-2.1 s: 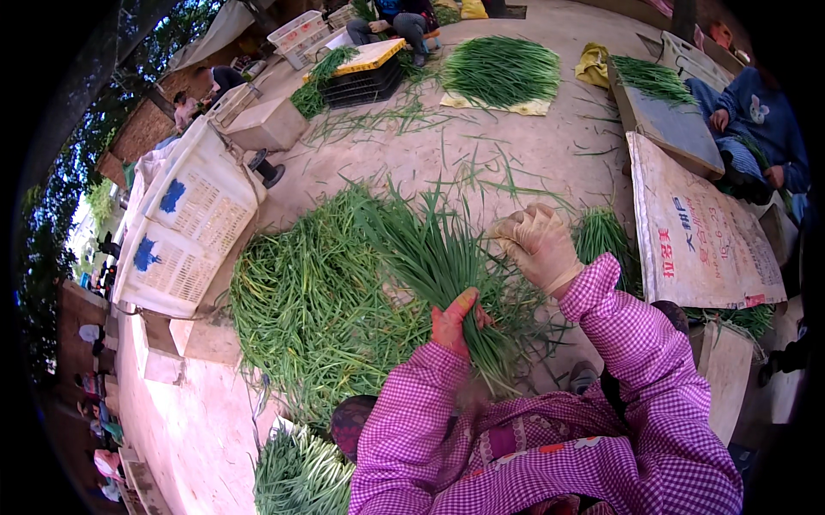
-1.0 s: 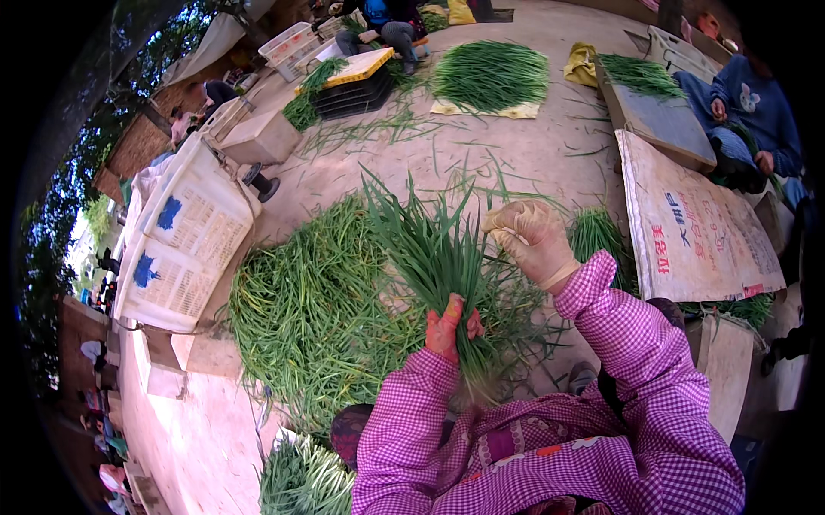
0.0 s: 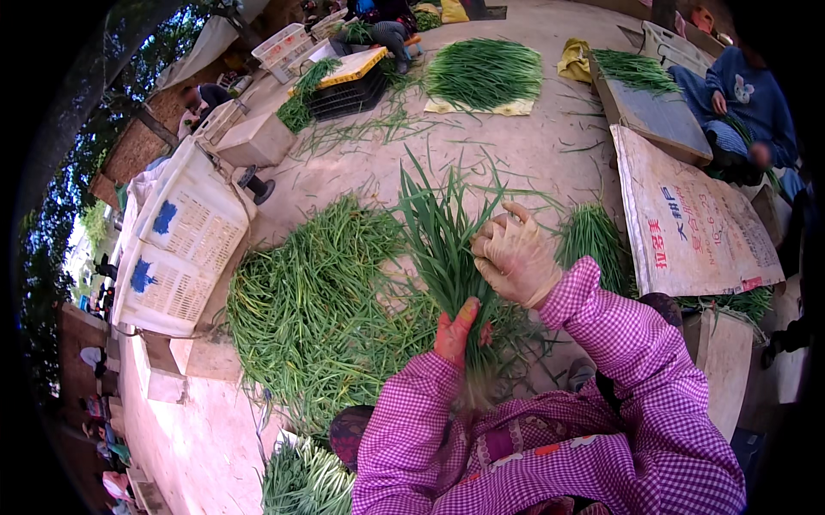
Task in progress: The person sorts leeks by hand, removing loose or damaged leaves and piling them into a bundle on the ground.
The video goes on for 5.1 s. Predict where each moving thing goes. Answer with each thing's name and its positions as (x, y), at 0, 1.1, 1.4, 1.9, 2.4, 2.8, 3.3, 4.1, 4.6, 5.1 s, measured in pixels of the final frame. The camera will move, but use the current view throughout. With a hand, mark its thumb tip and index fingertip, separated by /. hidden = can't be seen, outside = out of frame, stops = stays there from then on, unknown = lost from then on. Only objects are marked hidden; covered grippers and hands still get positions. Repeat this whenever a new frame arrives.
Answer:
bunch of green leeks: (456, 277) (444, 282) (443, 281) (440, 280) (448, 282) (455, 285) (466, 283) (463, 286) stops
left hand: (471, 298)/(479, 310) (469, 299)/(472, 307) (472, 300)/(472, 303) (471, 298)/(470, 296) (470, 303)/(468, 302) (473, 312)/(477, 319) (487, 314)/(478, 302) (484, 314)/(478, 306) (488, 322)/(487, 317) (486, 321)/(488, 325)
right hand: (480, 263)/(478, 249) (486, 255)/(484, 244) (477, 283)/(474, 266) (481, 268)/(482, 260) (505, 221)/(504, 209) (514, 216)/(512, 206) (515, 212)/(514, 199) (507, 217)/(508, 211) (505, 239)/(503, 225) (544, 170)/(535, 177)

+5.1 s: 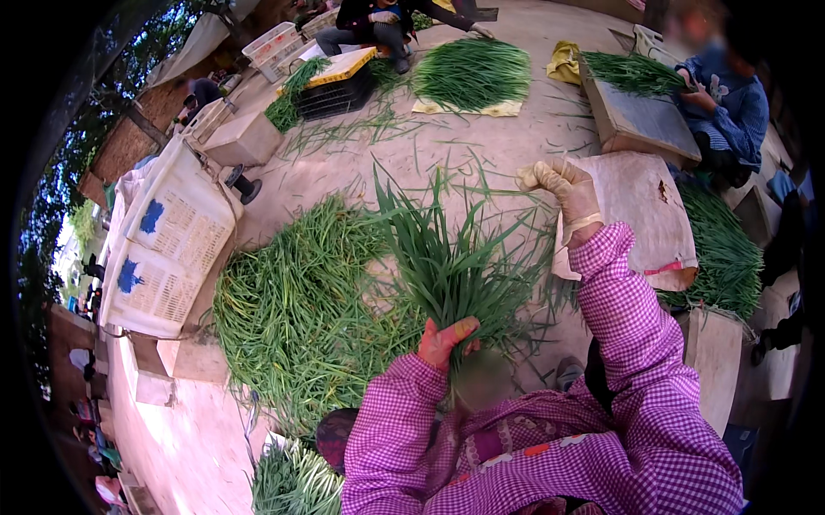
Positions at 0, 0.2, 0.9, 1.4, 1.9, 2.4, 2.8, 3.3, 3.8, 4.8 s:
left hand: (472, 321)/(475, 325) (471, 314)/(472, 321) (472, 314)/(473, 318) (480, 320)/(480, 324) (475, 321)/(478, 326) (474, 315)/(477, 320) (466, 314)/(464, 308) (475, 316)/(467, 305) (471, 316)/(468, 309) (469, 308)/(460, 295)
right hand: (530, 170)/(521, 176) (504, 199)/(501, 195) (523, 177)/(521, 170) (493, 212)/(493, 209) (499, 209)/(497, 196) (488, 217)/(485, 213) (549, 157)/(541, 157) (496, 220)/(485, 200) (540, 160)/(532, 165) (518, 191)/(513, 184)

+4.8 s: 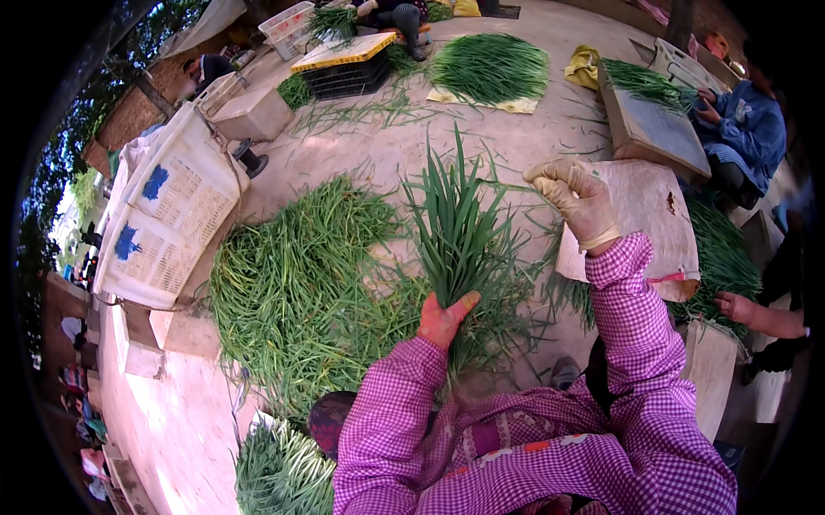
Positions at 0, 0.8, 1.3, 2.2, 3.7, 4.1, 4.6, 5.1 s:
right hand: (539, 183)/(534, 176) (521, 197)/(521, 185) (551, 170)/(544, 177) (524, 195)/(525, 194) (483, 263)/(475, 248) (524, 191)/(528, 181) (462, 280)/(470, 270) (500, 220)/(492, 230)

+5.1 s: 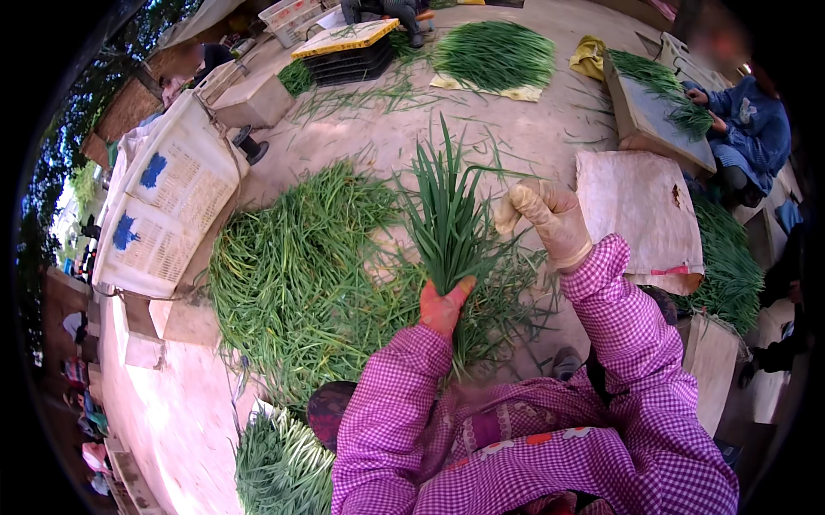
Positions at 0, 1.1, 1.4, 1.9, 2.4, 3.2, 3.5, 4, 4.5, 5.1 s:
bunch of green leeks: (447, 252) (454, 261) (450, 258) (383, 265) (407, 245) (402, 250) (411, 249) (445, 259) (443, 260) (426, 253)
left hand: (472, 278)/(463, 268) (472, 286)/(474, 292) (467, 283)/(469, 292) (412, 262)/(425, 261) (433, 264)/(435, 253) (434, 276)/(441, 257) (443, 278)/(445, 266) (468, 291)/(466, 283) (470, 292)/(469, 278) (455, 278)/(449, 263)
right hand: (507, 203)/(499, 215) (531, 171)/(524, 162) (522, 182)/(515, 177) (454, 342)/(449, 277) (460, 306)/(463, 274) (461, 326)/(464, 299) (493, 232)/(491, 222) (502, 217)/(504, 198) (490, 220)/(492, 214) (537, 169)/(534, 152)

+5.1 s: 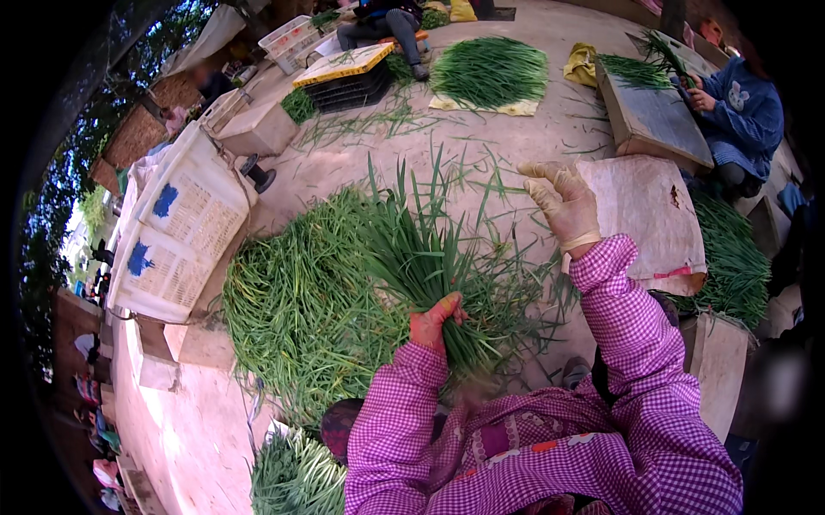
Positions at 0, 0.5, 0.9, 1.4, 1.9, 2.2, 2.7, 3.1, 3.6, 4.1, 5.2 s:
bunch of green leeks: (429, 274) (445, 279) (448, 279) (450, 279) (451, 279) (459, 284) (455, 281) stops
left hand: (458, 297)/(453, 283) (472, 307)/(468, 292) (476, 308)/(470, 290) (479, 309)/(475, 292) (478, 309)/(474, 293) (486, 314)/(483, 298) (481, 308)/(477, 294) (481, 309)/(478, 294) (479, 306)/(473, 293) (484, 310)/(478, 293) (475, 304)/(464, 290)
right hand: (528, 187)/(525, 171) (499, 235)/(499, 228) (505, 209)/(502, 198) (483, 240)/(485, 230) (496, 213)/(491, 208) (477, 244)/(478, 231) (498, 222)/(499, 214) (486, 251)/(489, 242) (508, 202)/(502, 184) (502, 221)/(499, 214) (487, 246)/(482, 237)

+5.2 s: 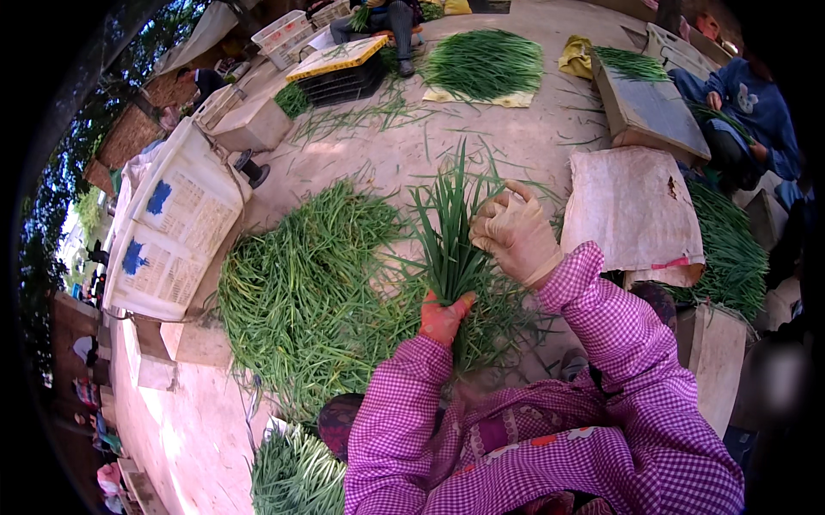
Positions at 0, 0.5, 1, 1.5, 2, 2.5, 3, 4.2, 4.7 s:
bunch of green leeks: (451, 267) (450, 265) (456, 267) (457, 265) (464, 266) (458, 266) (457, 267) (422, 255) (443, 257)
left hand: (472, 295)/(461, 281) (469, 295)/(459, 283) (468, 299)/(458, 284) (467, 297)/(458, 285) (470, 299)/(457, 282) (466, 301)/(453, 286) (467, 304)/(456, 286) (407, 289)/(393, 264) (435, 292)/(423, 265)
right hand: (483, 236)/(479, 227) (465, 265)/(480, 232) (471, 250)/(485, 244) (479, 240)/(491, 228) (487, 234)/(494, 236) (477, 245)/(471, 221) (467, 249)/(471, 240) (487, 241)/(479, 231) (477, 245)/(478, 232)

